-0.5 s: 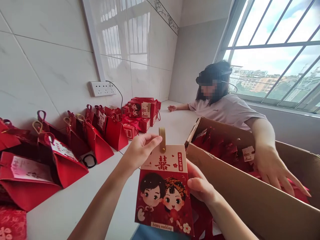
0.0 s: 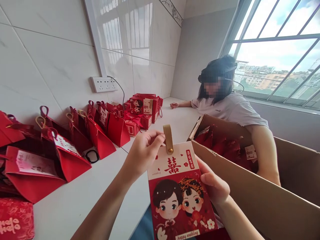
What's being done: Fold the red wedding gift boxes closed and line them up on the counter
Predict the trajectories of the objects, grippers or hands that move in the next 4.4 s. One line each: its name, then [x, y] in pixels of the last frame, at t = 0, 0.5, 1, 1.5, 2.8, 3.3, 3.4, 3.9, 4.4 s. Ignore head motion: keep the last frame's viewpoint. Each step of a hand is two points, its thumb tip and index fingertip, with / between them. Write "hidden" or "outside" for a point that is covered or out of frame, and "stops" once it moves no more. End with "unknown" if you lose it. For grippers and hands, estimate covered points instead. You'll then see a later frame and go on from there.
red wedding gift box with cartoon couple and gold loop: [179, 197] [176, 188] [191, 146] [181, 145] [132, 155] stops
left hand: [165, 133]/[170, 138] [169, 133]/[167, 139] [186, 149]/[175, 127] [179, 151]/[171, 140] [169, 145]/[159, 135] [168, 147]/[157, 137] [169, 148]/[158, 137] [167, 147]/[157, 136] [164, 147]/[153, 137]
right hand: [200, 176]/[177, 150] [195, 171]/[176, 149] [194, 149]/[189, 147] [193, 145]/[186, 139] [166, 126]/[153, 120] [167, 123]/[153, 119] [167, 124]/[154, 120] [170, 123]/[155, 117] [169, 123]/[155, 119]

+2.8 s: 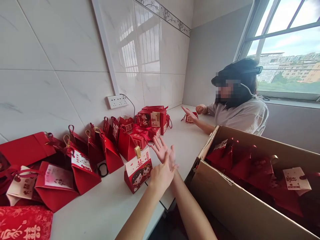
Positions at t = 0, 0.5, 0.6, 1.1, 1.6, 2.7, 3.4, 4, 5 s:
red wedding gift box with cartoon couple and gold loop: [138, 171] [138, 171] [138, 171] [138, 171] [138, 171] [138, 171] [148, 172] [179, 200] [185, 194]
left hand: [175, 163]/[166, 150] [174, 165]/[164, 153] [175, 167]/[165, 153] [173, 165]/[163, 152] [170, 166]/[159, 153] [172, 185]/[172, 180] [125, 214]/[101, 188] [145, 201]/[158, 186] [86, 185]/[115, 140]
right hand: [173, 141]/[159, 135] [174, 139]/[159, 134] [174, 139]/[160, 134] [177, 139]/[161, 132] [175, 139]/[161, 135] [167, 142]/[156, 141] [162, 163]/[164, 164] [227, 235]/[209, 205] [205, 190]/[203, 196]

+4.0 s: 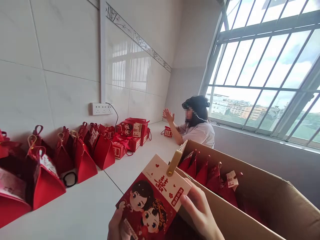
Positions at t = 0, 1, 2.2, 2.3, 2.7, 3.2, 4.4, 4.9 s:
red wedding gift box with cartoon couple and gold loop: [153, 200] [157, 193] hidden hidden [99, 192] stops
left hand: [121, 202]/[133, 193] [78, 170]/[104, 140] unknown
right hand: [180, 197]/[173, 187] [173, 183]/[171, 190] [152, 146]/[141, 142] [152, 145]/[141, 141] [148, 140]/[136, 138] [147, 140]/[134, 139] [153, 141]/[143, 137] [155, 142]/[145, 137]

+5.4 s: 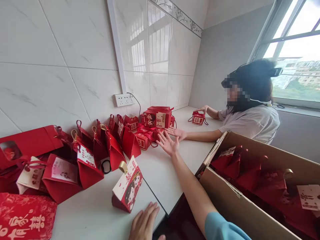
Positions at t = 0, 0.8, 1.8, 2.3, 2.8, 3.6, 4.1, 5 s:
red wedding gift box with cartoon couple and gold loop: [127, 186] [127, 186] [128, 193] outside hidden outside outside outside
left hand: [156, 232]/[158, 208] outside/[178, 219] unknown
right hand: [179, 134]/[165, 131] [217, 197]/[173, 166] [126, 189]/[134, 174] outside/[199, 224] unknown

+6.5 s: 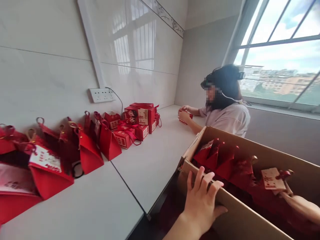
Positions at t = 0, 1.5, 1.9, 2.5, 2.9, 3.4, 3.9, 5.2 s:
red wedding gift box with cartoon couple and gold loop: [137, 116] [135, 118] [135, 119] [119, 183] [109, 214] [103, 239] [115, 232] outside

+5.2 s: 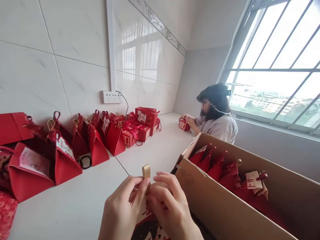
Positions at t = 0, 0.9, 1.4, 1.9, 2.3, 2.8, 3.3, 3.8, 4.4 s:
red wedding gift box with cartoon couple and gold loop: [150, 217] [148, 234] [150, 226] [153, 234] [155, 226] [154, 234] [153, 230] [152, 226] [153, 233]
right hand: [154, 194]/[149, 193] [151, 190]/[152, 193] [152, 192]/[152, 190] [154, 193]/[152, 193] [157, 180]/[156, 185] [158, 182]/[154, 188] stops

